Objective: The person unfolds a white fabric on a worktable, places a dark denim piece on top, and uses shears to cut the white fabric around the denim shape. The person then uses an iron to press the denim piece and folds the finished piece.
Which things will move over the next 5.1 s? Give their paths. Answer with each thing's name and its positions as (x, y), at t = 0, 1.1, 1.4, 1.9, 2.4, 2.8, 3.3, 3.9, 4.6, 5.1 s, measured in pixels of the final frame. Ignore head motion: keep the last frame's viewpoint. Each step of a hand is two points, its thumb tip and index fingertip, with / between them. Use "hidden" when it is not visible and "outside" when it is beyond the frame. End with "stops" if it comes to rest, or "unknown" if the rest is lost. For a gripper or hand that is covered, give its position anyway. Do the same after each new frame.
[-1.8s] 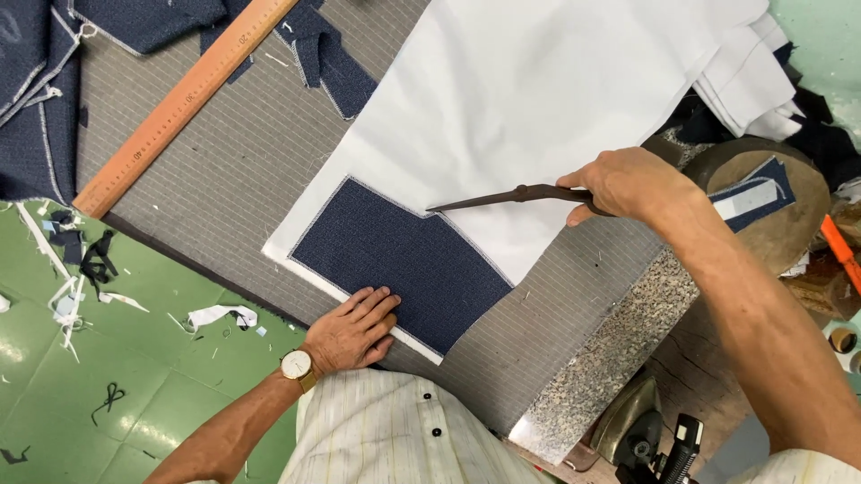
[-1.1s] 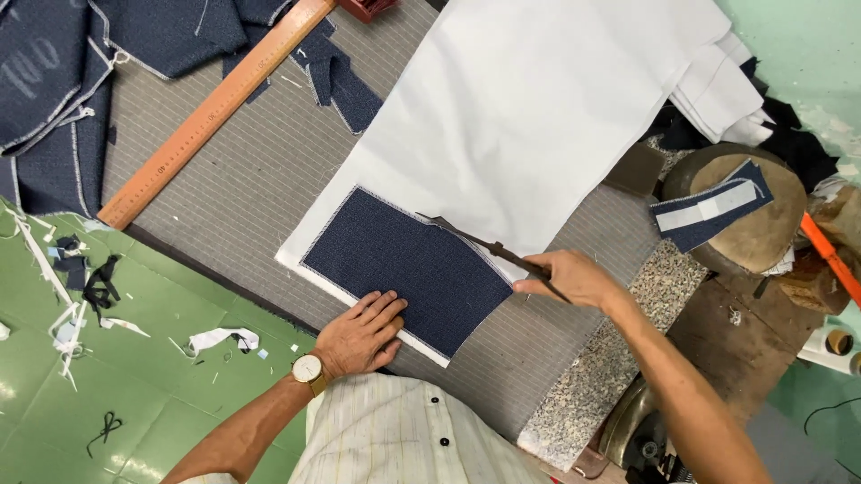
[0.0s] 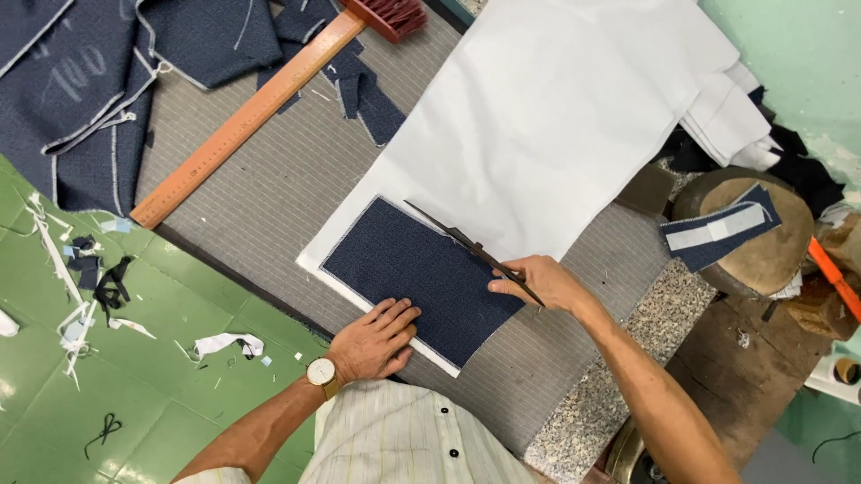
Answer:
large dark metal shears: (480, 251) (465, 246) (573, 374) (562, 470) (550, 470) (544, 437) (504, 376) (304, 361) (255, 345) (260, 323)
large white fabric sheet: (538, 121) (538, 121) (545, 117) (606, 79) (618, 5) (571, 19) stops
left hand: (414, 350)/(415, 328) (414, 291)/(401, 273) (380, 167)/(354, 165) outside outside (430, 176)/(429, 165) (293, 257)/(289, 239) (275, 241)/(280, 233) (277, 259)/(277, 266) (296, 258)/(290, 264)
right hand: (491, 290)/(499, 279) (474, 294)/(472, 277) (567, 414)/(550, 389) outside/(531, 474) outside/(521, 472) (524, 471)/(520, 444) (482, 424)/(489, 392) (271, 410)/(281, 378) (211, 382)/(229, 360) (213, 351)/(234, 339)

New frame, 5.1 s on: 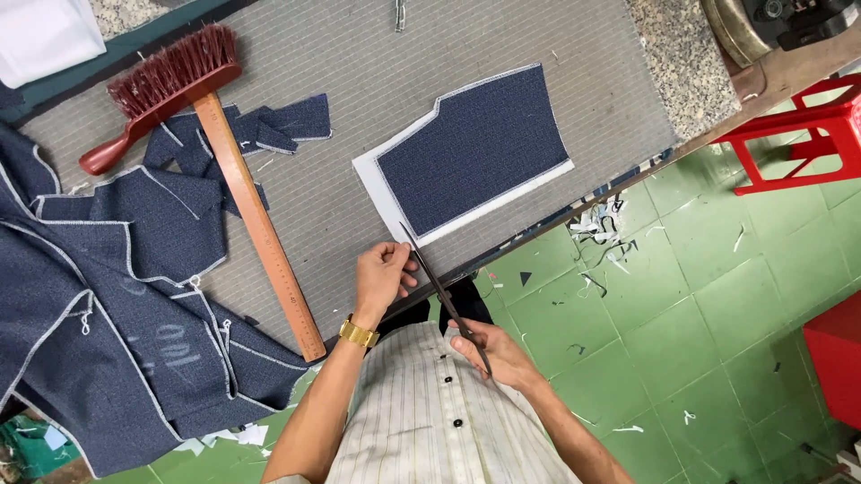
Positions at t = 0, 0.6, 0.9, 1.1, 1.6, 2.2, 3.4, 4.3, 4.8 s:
large dark metal shears: (447, 300) (444, 295) (441, 293) (440, 292) (430, 276) (417, 255) (518, 94) outside outside
left hand: (406, 245)/(409, 255) (402, 244)/(403, 250) (403, 245)/(408, 251) (403, 244)/(408, 251) (400, 246)/(407, 254) (400, 247)/(407, 256) (400, 252)/(406, 257) (322, 262)/(294, 263) (296, 137)/(272, 130)
right hand: (452, 340)/(450, 326) (454, 331)/(447, 324) (448, 329)/(443, 321) (446, 327)/(443, 319) (438, 307)/(432, 304) (422, 283)/(422, 293) (531, 137)/(537, 117) (567, 29)/outside (693, 137)/(691, 129)

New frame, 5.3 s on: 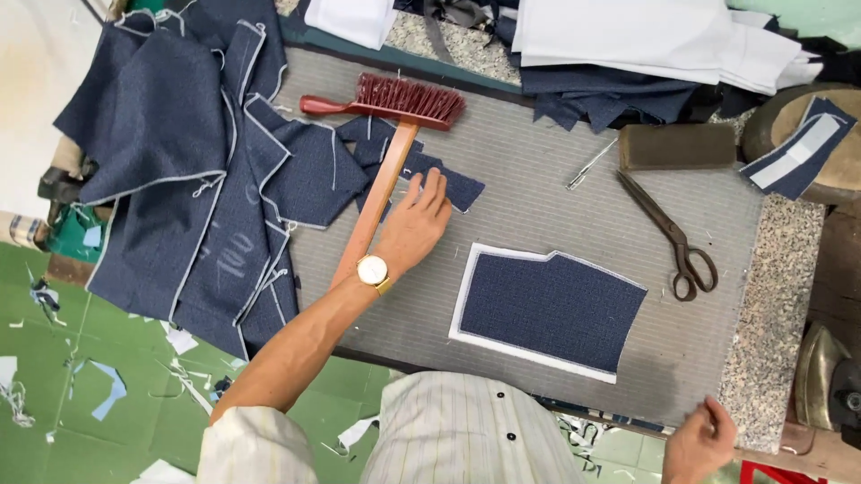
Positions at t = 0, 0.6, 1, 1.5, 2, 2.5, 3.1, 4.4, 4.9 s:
steam iron: (831, 387) (846, 392) (847, 390) (849, 389) (789, 440) (566, 335) (623, 316) (566, 330) (634, 372)
left hand: (442, 208)/(443, 198) (458, 253)/(463, 242) (454, 262)/(458, 241) (459, 261)/(461, 241) (456, 265)/(463, 242) (426, 254)/(437, 237) (423, 247)/(434, 233) (418, 237)/(415, 228) (417, 238)/(412, 231)
right hand: (702, 408)/(707, 399) (850, 408)/outside unknown

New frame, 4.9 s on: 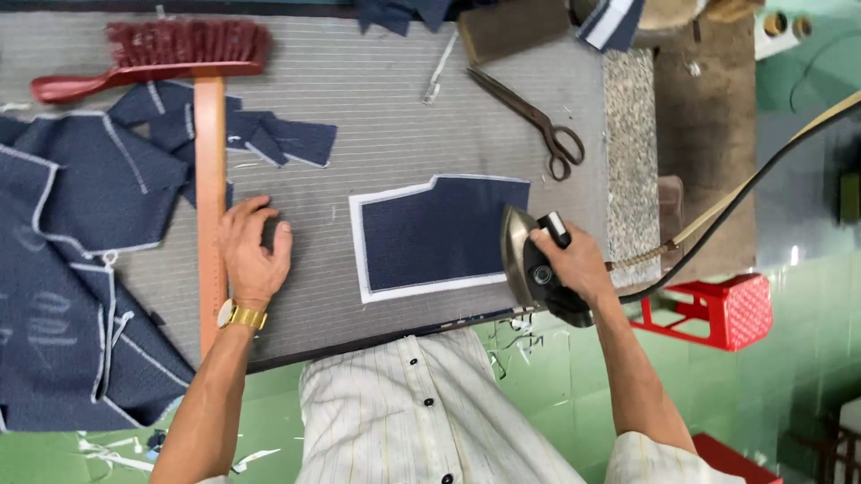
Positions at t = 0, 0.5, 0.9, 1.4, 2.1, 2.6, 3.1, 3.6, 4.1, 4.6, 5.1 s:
steam iron: (543, 269) (389, 251) (471, 223) (531, 263) (396, 257) (536, 245) (597, 254) (600, 249) (610, 235) (620, 240) (620, 240)
denim pocket piece with chalk cross: (110, 181) (110, 181) (110, 181) (110, 181) (85, 169) (338, 222) (442, 234) (443, 234) (450, 233) (440, 240) (522, 192)
left hand: (286, 221)/(278, 215) (285, 222)/(278, 215) (285, 224)/(278, 218) (285, 227)/(280, 219) (107, 209)/(110, 222) (389, 224)/(382, 229) (363, 242)/(338, 224) (411, 196)/(410, 181) (409, 204)/(407, 197) (355, 234)/(357, 220) (388, 208)/(417, 191)
right hand: (531, 234)/(544, 237) (342, 253)/(363, 238) (453, 183)/(473, 186) (523, 218)/(535, 241) (342, 264)/(362, 254) (520, 219)/(532, 222) (585, 216)/(595, 225) (589, 214)/(595, 222) (592, 197)/(615, 189) (469, 192)/(460, 184) (553, 183)/(548, 175)

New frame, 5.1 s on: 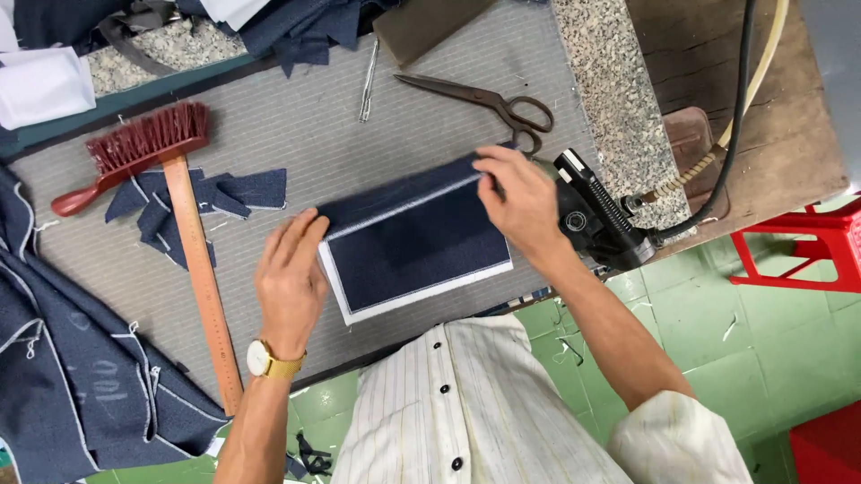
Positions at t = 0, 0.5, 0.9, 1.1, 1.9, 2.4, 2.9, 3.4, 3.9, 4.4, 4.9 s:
steam iron: (587, 215) (587, 215) (587, 215) (579, 217) (360, 262) (354, 297) (501, 239) (336, 281) (402, 227) (485, 231) (311, 301)
denim pocket piece with chalk cross: (410, 199) (416, 232) (416, 238) (382, 247) stops
left hand: (303, 243)/(325, 220) (363, 306)/(376, 287) (365, 309)/(361, 285) (319, 299)/(301, 284) (272, 317)/(270, 301) (259, 315)/(260, 304) (263, 312)/(262, 304) (265, 313)/(261, 307) (266, 311)/(261, 307) (265, 312)/(261, 307) (247, 321)/(258, 308)
right hand: (482, 172)/(471, 166) (491, 262)/(484, 256) (572, 217)/(587, 188) (570, 197)/(589, 166) (334, 265)/(357, 243) (320, 330)/(344, 304) (483, 215)/(510, 214) (294, 307)/(331, 286) (373, 215)/(406, 209) (462, 191)/(492, 206) (259, 326)/(295, 309)

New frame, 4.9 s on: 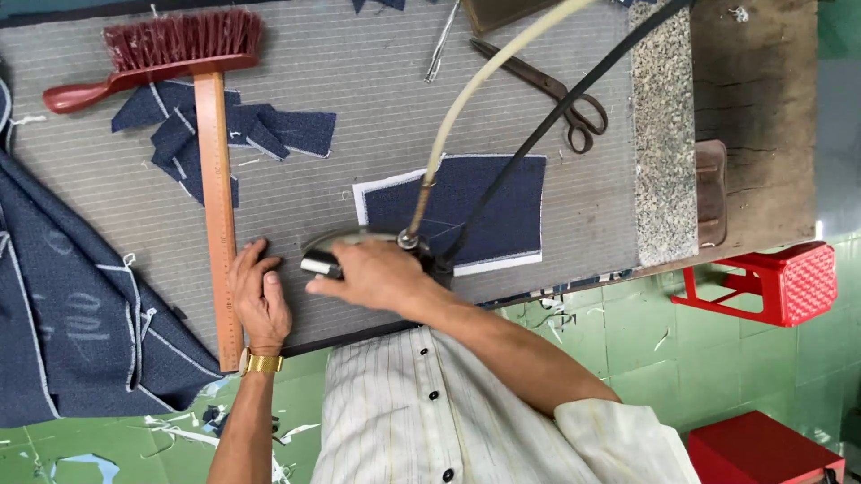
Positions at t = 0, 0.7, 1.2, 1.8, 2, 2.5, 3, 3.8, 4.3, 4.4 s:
steam iron: (370, 261) (559, 219) (433, 246) (433, 214) (506, 209) (555, 211) (554, 214) (434, 225) (507, 209) (540, 208)
wooden ruler: (219, 221) (219, 221) (219, 221) (233, 220) (244, 242) (137, 180) (75, 210) (75, 202) stops
red bristle brush: (170, 50) (170, 50) (170, 50) (170, 50) (173, 82) outside outside stops
small denim strip: (176, 141) (176, 141) (176, 141) (176, 141) (176, 141) (176, 141) (176, 141) (153, 140) (315, 152) (378, 166)
left hand: (271, 271)/(280, 260) (283, 267)/(282, 261) (285, 266)/(282, 263) (262, 288)/(231, 278) (272, 326)/(244, 318) (182, 261)/(142, 249) (149, 261)/(107, 257) (116, 111)/(110, 114) (311, 146)/(291, 130) (388, 163)/(368, 136)
right hand: (309, 279)/(337, 267) (549, 178)/(566, 196) (392, 244)/(414, 230) (395, 193)/(423, 195) (482, 172)/(499, 183) (538, 170)/(553, 190) (531, 176)/(554, 200) (378, 233)/(403, 234) (484, 179)/(501, 187) (521, 177)/(537, 189)

